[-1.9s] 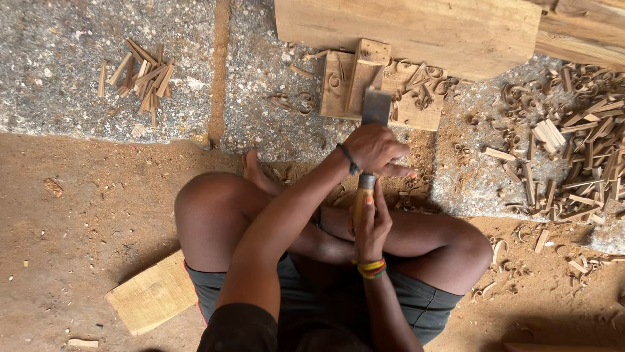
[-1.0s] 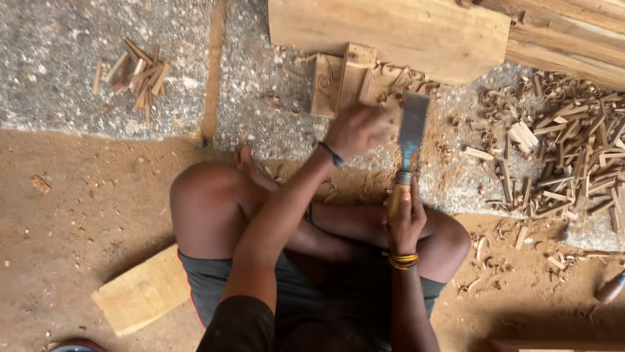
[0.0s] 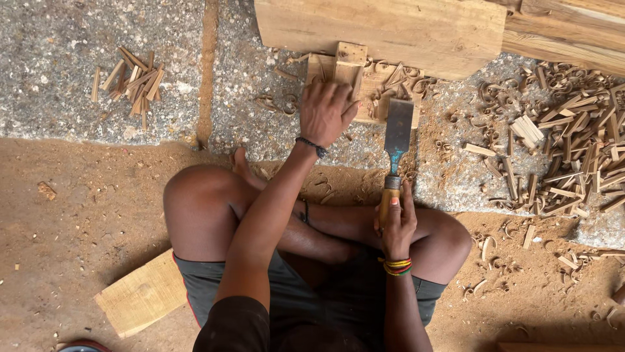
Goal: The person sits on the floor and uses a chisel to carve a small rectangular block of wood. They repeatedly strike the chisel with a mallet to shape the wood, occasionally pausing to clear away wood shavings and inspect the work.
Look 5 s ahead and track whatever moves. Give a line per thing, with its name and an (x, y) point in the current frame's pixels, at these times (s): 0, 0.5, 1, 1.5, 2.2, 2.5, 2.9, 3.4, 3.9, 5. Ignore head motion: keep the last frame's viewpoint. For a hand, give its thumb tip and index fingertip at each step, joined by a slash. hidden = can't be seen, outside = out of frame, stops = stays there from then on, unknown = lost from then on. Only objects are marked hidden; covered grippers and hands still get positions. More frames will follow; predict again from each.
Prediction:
wide chisel with wooden handle: (394, 164) (387, 163) (386, 164) (389, 166) (364, 170) (363, 171) (364, 169) (358, 169) (353, 161) (357, 133)
left hand: (357, 101)/(345, 89) (357, 86)/(344, 82) (354, 76)/(345, 82) (377, 98)/(358, 79) (406, 172)/(383, 164) (401, 172)/(380, 168) (402, 169)/(380, 167) (398, 168)/(380, 165) (391, 164)/(366, 161) (395, 131)/(382, 125)
right hand: (396, 198)/(406, 180) (387, 197)/(397, 179) (387, 199)/(396, 180) (391, 201)/(398, 183) (372, 207)/(376, 187) (370, 208)/(374, 188) (372, 208)/(375, 187) (363, 205)/(369, 186) (353, 198)/(362, 179) (360, 166)/(365, 148)

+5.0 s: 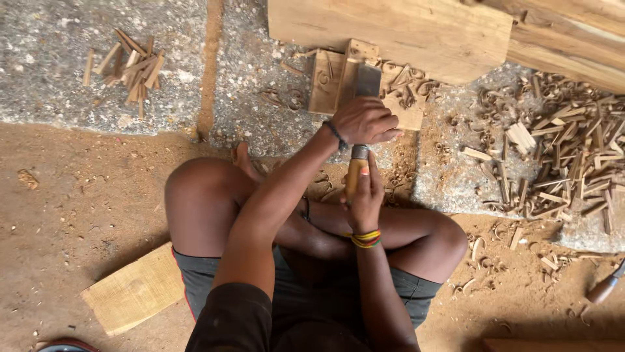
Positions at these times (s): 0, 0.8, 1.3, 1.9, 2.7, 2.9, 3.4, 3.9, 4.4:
wide chisel with wooden handle: (362, 134) (390, 170) (391, 172) (377, 171) (368, 166) (365, 165) (362, 158) (361, 140) (366, 134)
left hand: (400, 134)/(387, 127) (362, 105)/(361, 89) (357, 104)/(364, 73) (413, 182)/(412, 158) (408, 174)/(387, 171) (404, 170)/(386, 167) (402, 163)/(374, 157) (401, 149)/(373, 142) (404, 141)/(381, 129)
right hand: (367, 168)/(370, 150) (390, 203)/(396, 185) (392, 205)/(397, 186) (380, 207)/(385, 187) (374, 203)/(376, 185) (367, 201)/(374, 182) (363, 190)/(372, 174) (359, 168)/(367, 152) (367, 172)/(372, 150)

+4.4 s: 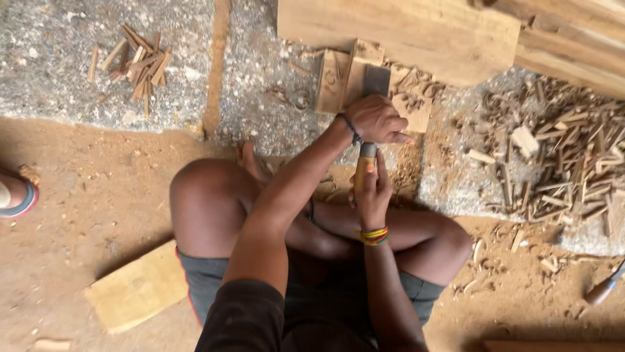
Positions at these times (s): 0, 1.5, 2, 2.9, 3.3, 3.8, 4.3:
wide chisel with wooden handle: (370, 133) (396, 164) (396, 177) (371, 171) (368, 166) (366, 154) (365, 137)
left hand: (408, 140)/(384, 128) (367, 112)/(364, 84) (361, 106)/(363, 70) (411, 177)/(387, 172) (407, 173)/(378, 166) (405, 161)/(377, 156) (406, 145)/(378, 139)
right hand: (372, 170)/(377, 148) (394, 197)/(397, 182) (393, 209)/(400, 193) (383, 208)/(382, 190) (374, 200)/(372, 183) (370, 187)/(371, 173) (367, 168)/(371, 155)

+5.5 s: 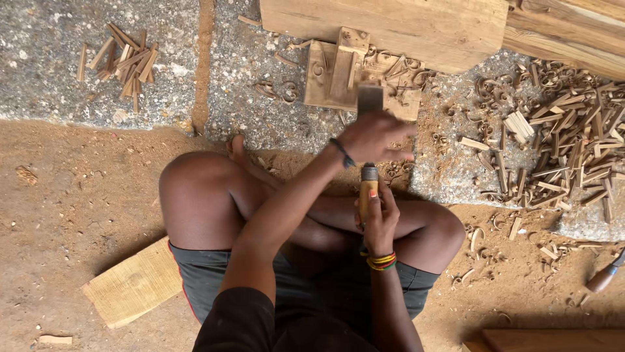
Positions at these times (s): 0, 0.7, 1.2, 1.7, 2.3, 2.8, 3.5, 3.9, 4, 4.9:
wide chisel with wooden handle: (369, 154) (362, 143) (355, 133) (358, 118) (372, 141) (416, 146) (392, 157) (383, 156) (382, 155) (514, 207)
thin wooden stick: (353, 71) (353, 71) (353, 71) hidden hidden (349, 73) (353, 87) (269, 75) (228, 63) hidden
left hand: (413, 157)/(408, 136) (405, 143)/(377, 143) (399, 134)/(379, 134) (403, 118)/(376, 118) (375, 94)/(366, 81) (345, 82)/(334, 80) (337, 93)/(338, 92) (261, 83)/(260, 77) (223, 77)/(218, 75) (357, 86)/(319, 37)
right hand: (374, 192)/(374, 177) (366, 178)/(365, 163) (355, 167)/(356, 154) (357, 151)/(357, 140) (371, 178)/(368, 170) (397, 181)/(406, 177) (383, 184)/(382, 182) (372, 182)/(371, 180) (370, 182)/(370, 180) (433, 200)/(440, 202)

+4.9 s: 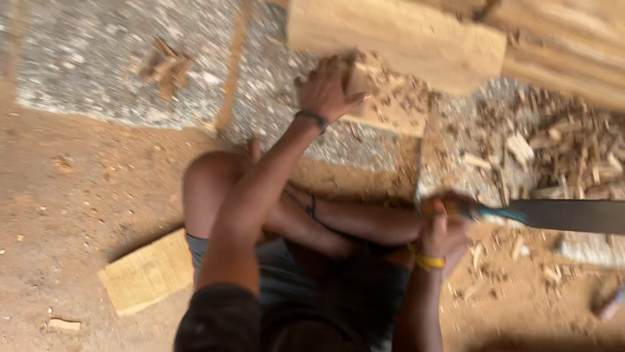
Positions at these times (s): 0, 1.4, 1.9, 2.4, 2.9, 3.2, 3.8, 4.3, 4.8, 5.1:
wide chisel with wooden handle: (518, 213) (531, 245) (558, 141) (446, 49) (443, 50) (442, 51) (458, 121) (396, 117) (402, 113) (387, 112)
wooden block with nailed stop: (359, 80) (362, 119) (358, 108) (356, 102) (363, 113) (360, 112) (366, 104) (362, 107) stops
left hand: (365, 103)/(331, 63) (353, 137)/(354, 113) (347, 126)/(335, 88) (350, 125)/(336, 94) (352, 126)/(340, 96) (353, 129)/(341, 100) (366, 115)/(348, 88) (369, 110)/(361, 104) (364, 109)/(358, 102) (365, 106)/(358, 99)
right hand: (439, 208)/(445, 211) (463, 229)/(465, 229) (543, 123)/(546, 126) (427, 39)/(427, 61) (488, 54)/(483, 69) (436, 33)/(433, 47) (445, 109)/(442, 114) (382, 111)/(382, 112) (387, 106)/(390, 109) (369, 108)/(377, 115)

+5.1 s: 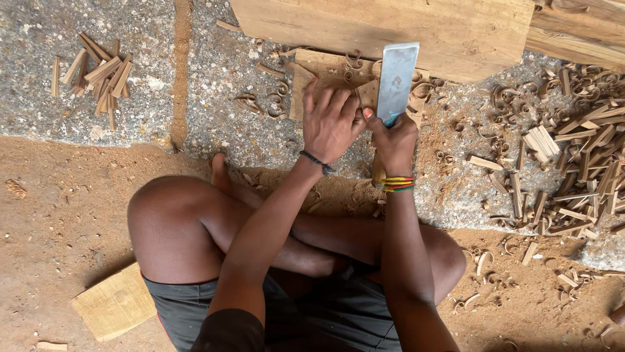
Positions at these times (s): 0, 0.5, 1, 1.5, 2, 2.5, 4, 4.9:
wide chisel with wooden handle: (391, 117) (394, 119) (557, 163) (450, 67) (571, 47) (558, 39) (408, 235) (416, 233)
wooden block with nailed stop: (363, 100) (346, 113) (356, 107) (360, 112) (360, 112) (353, 108) (293, 73) (244, 75)
left hand: (361, 111)/(353, 103) (313, 98)/(304, 93) (353, 135)/(344, 101) (355, 135)/(347, 101) (356, 145)/(349, 109) (355, 139)/(345, 98) (304, 101)/(273, 75) (262, 107)/(231, 93)
right hand: (367, 112)/(378, 118) (372, 114)/(381, 120) (538, 149)/(515, 144) (445, 37)/(434, 58) (551, 57)/(538, 70) (589, 15)/(582, 43) (400, 225)/(399, 235) (409, 220)/(405, 227)

